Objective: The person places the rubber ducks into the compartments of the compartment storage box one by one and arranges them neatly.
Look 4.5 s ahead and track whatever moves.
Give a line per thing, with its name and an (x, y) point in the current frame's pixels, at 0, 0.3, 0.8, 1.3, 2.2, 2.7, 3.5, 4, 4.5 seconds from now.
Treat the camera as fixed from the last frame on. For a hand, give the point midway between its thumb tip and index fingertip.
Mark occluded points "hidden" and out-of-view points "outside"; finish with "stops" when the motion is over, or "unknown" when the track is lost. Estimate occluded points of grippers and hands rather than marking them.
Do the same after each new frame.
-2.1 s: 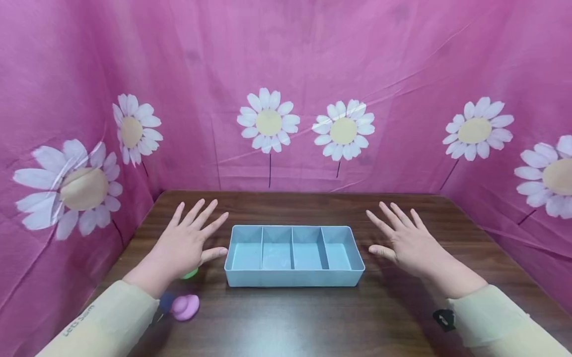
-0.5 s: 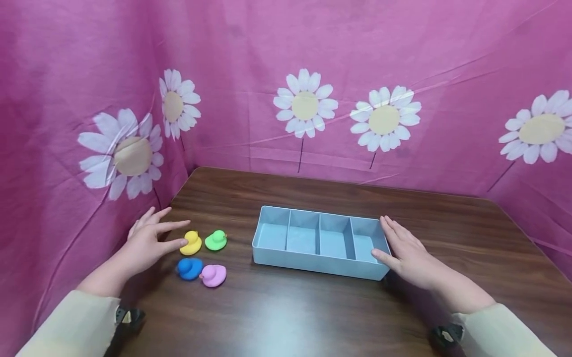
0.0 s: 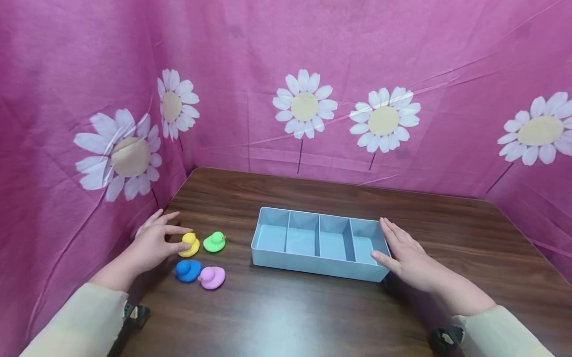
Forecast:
yellow rubber duck: (189, 245) (191, 240) (222, 221) (264, 217) (275, 236) stops
left hand: (193, 241) (194, 236) (225, 217) (268, 215) (284, 233) stops

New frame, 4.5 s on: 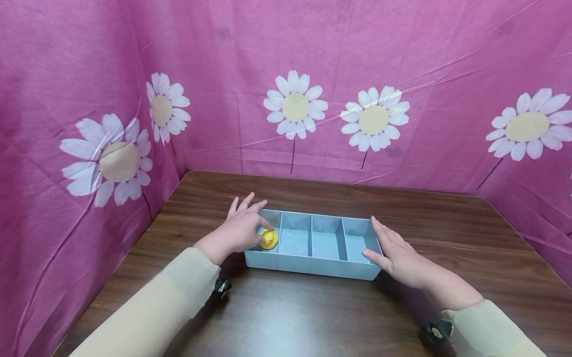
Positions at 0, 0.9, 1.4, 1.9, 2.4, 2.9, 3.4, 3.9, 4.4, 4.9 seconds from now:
green rubber duck: (208, 245) (208, 245) (208, 245) (214, 234) (238, 213) (286, 214) (298, 233) (296, 240) stops
left hand: (273, 237) (211, 236) (214, 245) (218, 235) (240, 215) (289, 216) (304, 234) (303, 240) stops

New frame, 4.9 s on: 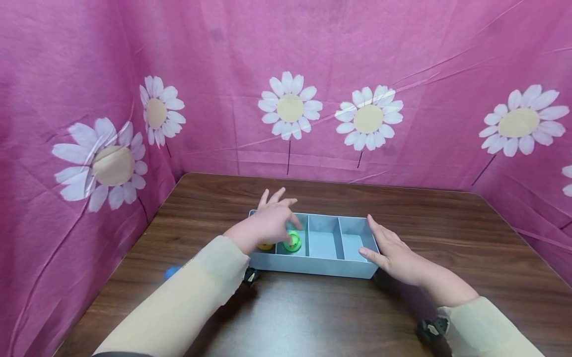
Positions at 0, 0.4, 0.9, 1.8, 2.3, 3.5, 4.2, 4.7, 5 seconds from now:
blue rubber duck: (172, 273) (172, 273) (172, 273) (175, 278) (178, 262) (314, 230) (323, 240) (320, 246) (321, 247)
left hand: (301, 239) (253, 227) (178, 266) (177, 280) (179, 261) (319, 230) (331, 239) (330, 245) (330, 249)

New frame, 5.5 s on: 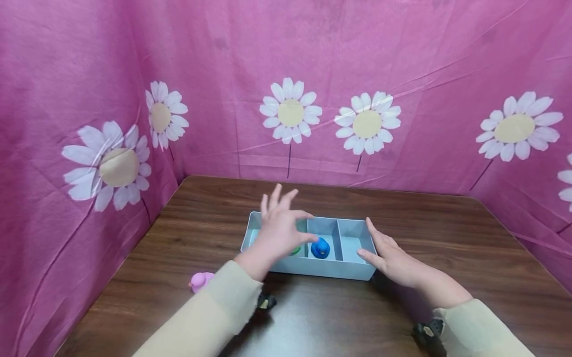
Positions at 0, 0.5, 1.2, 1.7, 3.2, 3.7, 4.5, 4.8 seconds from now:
pink rubber duck: (201, 282) (201, 282) (201, 282) (201, 283) (229, 260) (248, 255) (287, 244) (302, 242)
left hand: (321, 231) (216, 261) (202, 287) (201, 287) (230, 264) (250, 257) (289, 248) (306, 245)

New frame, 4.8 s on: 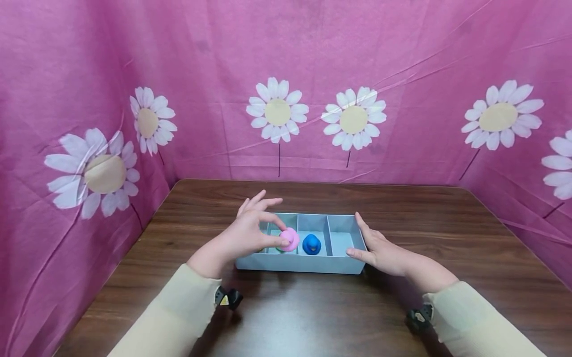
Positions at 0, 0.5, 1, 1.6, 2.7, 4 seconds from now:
pink rubber duck: (289, 239) (310, 237) (323, 233) (341, 233) (344, 243) (342, 246)
left hand: (292, 242) (313, 238) (329, 233) (348, 232) (355, 244) (352, 245)

